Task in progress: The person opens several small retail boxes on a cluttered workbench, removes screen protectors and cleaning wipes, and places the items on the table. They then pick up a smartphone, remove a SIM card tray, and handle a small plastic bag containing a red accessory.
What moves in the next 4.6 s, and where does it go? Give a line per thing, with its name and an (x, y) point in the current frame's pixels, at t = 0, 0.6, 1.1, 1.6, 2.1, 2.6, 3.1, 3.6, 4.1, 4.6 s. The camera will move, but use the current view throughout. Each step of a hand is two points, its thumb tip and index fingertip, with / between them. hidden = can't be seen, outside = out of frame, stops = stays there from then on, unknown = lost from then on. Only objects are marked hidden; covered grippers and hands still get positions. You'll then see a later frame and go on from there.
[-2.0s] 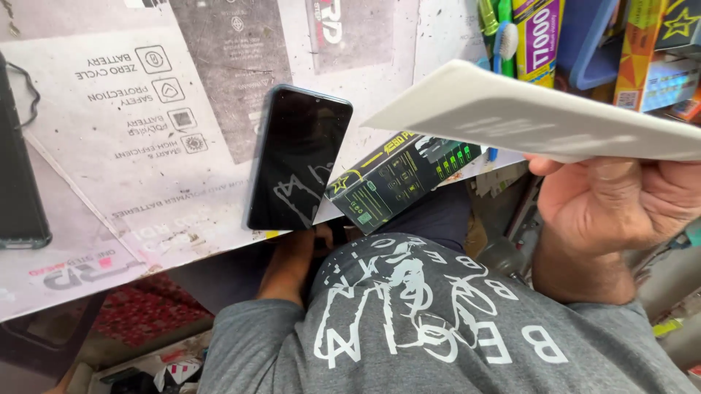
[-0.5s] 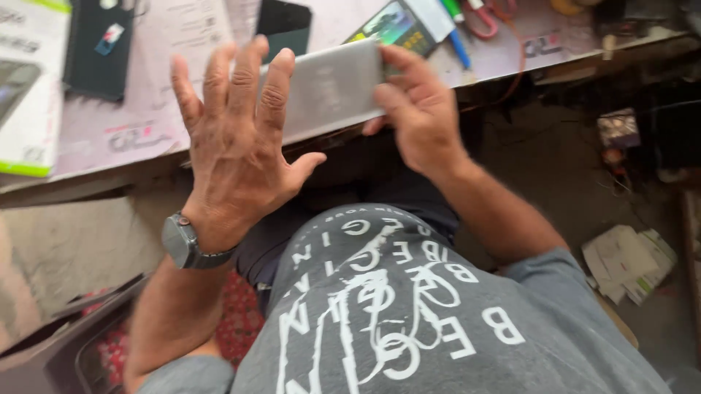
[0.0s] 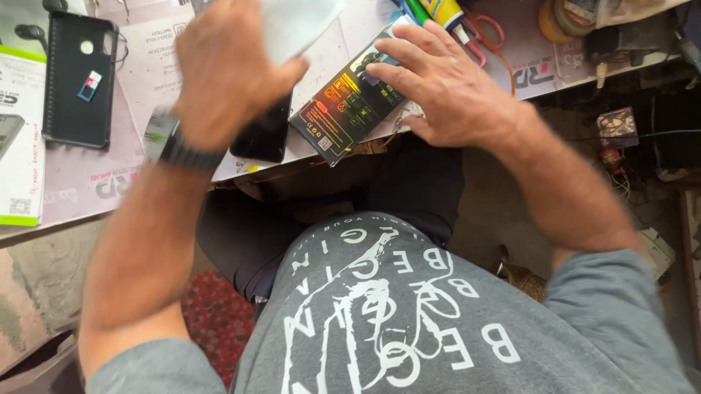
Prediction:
black holographic retail box: (350, 98) (360, 104) (339, 58) (216, 36) (199, 9) (287, 56) (315, 60) (400, 78) stops
black smartphone: (265, 131) (283, 76) (209, 88) stops
white-sleeved screen protector with lettering: (294, 24) outside stops
stack of white-sleeved screen protectors: hidden hidden hidden (337, 78) (342, 71) (539, 44) (462, 41) (400, 47) (345, 116) (323, 87)
left hand: (301, 60)/(258, 18) (304, 96)/(245, 22) (276, 103)/(179, 32) (196, 28)/(211, 26) outside (235, 40)/(185, 6) (251, 70)/(240, 87) (310, 99)/(273, 98) (333, 138)/(370, 125) (329, 103)/(346, 82)
right hand: (409, 121)/(372, 69) (412, 112)/(354, 64) (390, 89)/(354, 6) (359, 31)/outside (348, 69)/(342, 44) (566, 45)/(586, 13) (492, 31)/(498, 13) (438, 56)/(453, 18) (353, 63)/outside (352, 73)/(356, 44)

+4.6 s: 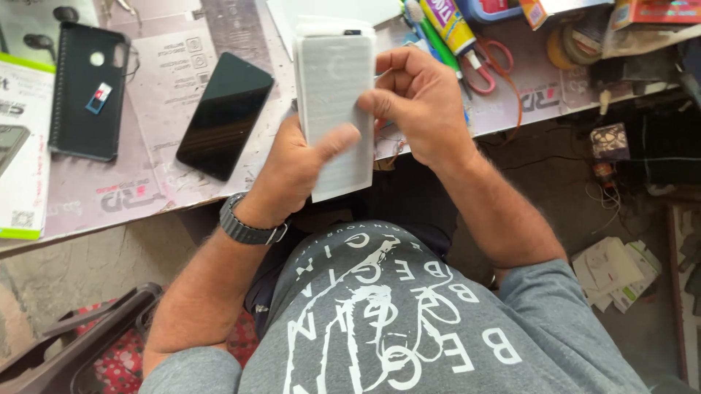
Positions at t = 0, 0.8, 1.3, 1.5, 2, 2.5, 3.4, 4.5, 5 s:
stack of white-sleeved screen protectors: (336, 109) (342, 118) (355, 91) (361, 78) stops
black screen protector with blue planet print: hidden (417, 59) (339, 91) (301, 98) (255, 114) (293, 135) (269, 112) (259, 119) (270, 87)
white protective sleeve: hidden (412, 62) (335, 91) (294, 98) (190, 107) (197, 157) (194, 240) (201, 230) (204, 207)
left hand: (342, 127)/(359, 105) (357, 92)/(326, 68) (384, 168)/(336, 29) (306, 136)/(296, 41) (130, 145)/outside (265, 175)/(233, 102) (231, 254)/(201, 187) (237, 244)/(215, 167) (257, 235)/(169, 160)
right hand: (365, 97)/(370, 69) (467, 35)/outside (395, 97)/(390, 69) (373, 110)/(328, 115) (333, 148)/(310, 122) (324, 148)/(296, 117) (298, 68)/(301, 67) (295, 99)/(279, 61) (303, 28)/(301, 34)

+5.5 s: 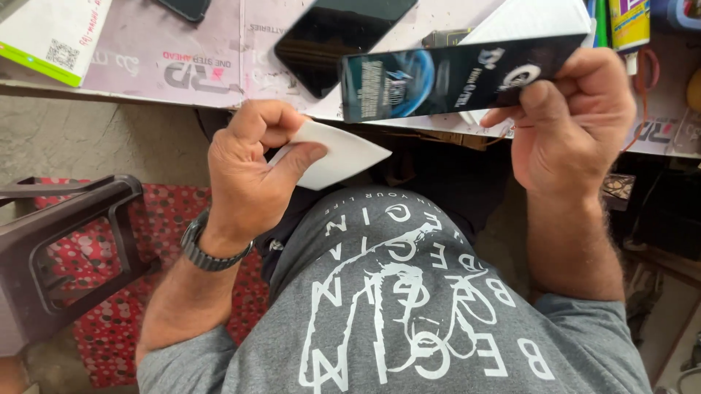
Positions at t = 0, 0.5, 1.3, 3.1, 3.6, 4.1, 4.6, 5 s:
black screen protector with blue planet print: (460, 77) (469, 109) (464, 115) hidden hidden hidden hidden hidden
white protective sleeve: (334, 153) (339, 145) (335, 142) outside outside stops
white-sleeved purple screen protector: hidden hidden hidden (516, 57) (508, 51) (509, 48) (538, 47) outside
left hand: (324, 146)/(300, 124) (340, 143)/(310, 119) (345, 140)/(318, 116) (519, 55)/outside (482, 114)/(497, 15) (487, 112)/(477, 24) (470, 144)/(505, 31) (541, 112)/outside
right hand: (550, 81)/(553, 71) (551, 121)/(560, 110) (549, 122)/(588, 86) (516, 68)/(585, 15) (556, 34)/(577, 19) (531, 28)/(553, 17) (613, 7)/(597, 21) (684, 34)/(697, 7)

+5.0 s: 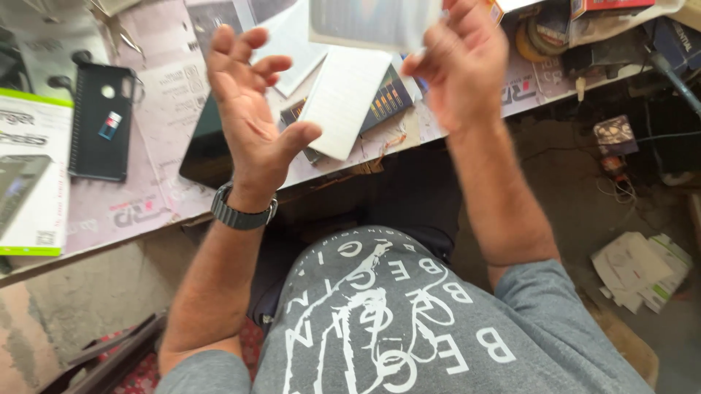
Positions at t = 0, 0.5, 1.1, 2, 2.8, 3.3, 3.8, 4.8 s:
stack of white-sleeved screen protectors: (344, 101) (344, 101) (344, 101) (344, 101) (332, 100) (342, 96) (323, 82) (321, 90)
white-sleeved purple screen protector: (367, 22) (275, 101) (216, 123) (222, 118) (303, 42) (283, 54) (283, 54) hidden
white-sleeved gold screen protector: hidden hidden hidden hidden (333, 100) (342, 96) (349, 88) (287, 54)
left hand: (328, 133)/(235, 33) (246, 96)/(234, 18) (87, 113)/(113, 72) (141, 122)/(147, 65) (318, 44)/(278, 26) (346, 156)/(325, 110) (332, 127)/(307, 79) (257, 42)/(234, 22)
right hand: (425, 28)/(424, 7) (373, 100)/(307, 99) (338, 168)/(297, 105) (307, 153)/(295, 101) (348, 99)/(376, 40) (373, 54)/(381, 58) (381, 68)/(379, 47) (343, 76)/(355, 45)

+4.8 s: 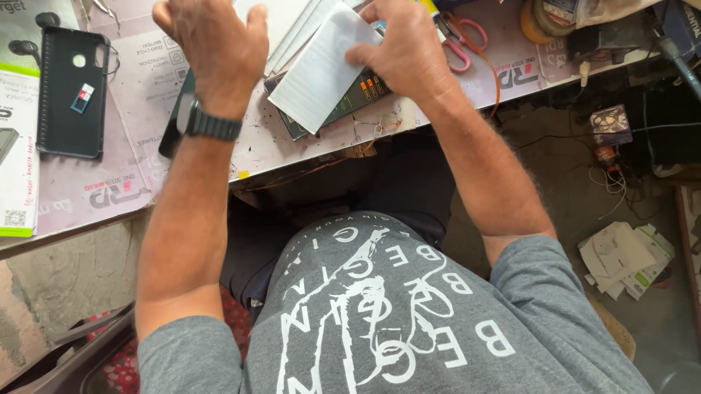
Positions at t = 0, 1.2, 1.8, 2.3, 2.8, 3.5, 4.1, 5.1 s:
stack of white-sleeved screen protectors: (323, 68) hidden (316, 16) (336, 7) (326, 7) outside (402, 41) (428, 44)

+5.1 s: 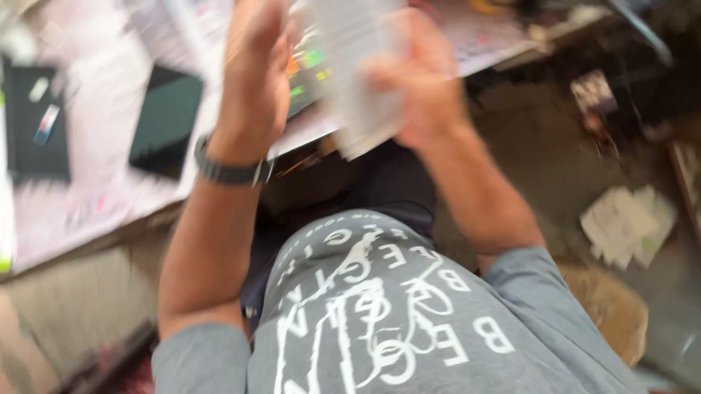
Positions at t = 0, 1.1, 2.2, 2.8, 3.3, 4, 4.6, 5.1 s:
black holographic retail box: (308, 71) (327, 93) (337, 75) (340, 77) (332, 83) (345, 86) (332, 69) hidden
stack of white-sleeved screen protectors: (356, 71) (422, 19) outside outside (353, 54) (353, 46) hidden hidden
left hand: (267, 24)/outside (343, 120)/(332, 24) (361, 101)/outside (365, 100)/outside (365, 99)/outside (365, 102)/(316, 19) (369, 84)/(303, 12) (238, 137)/(175, 101)
right hand: (373, 65)/(377, 30) (441, 24)/outside outside (430, 24)/outside (365, 92)/outside (376, 63)/(368, 33) (328, 93)/(341, 45) unknown

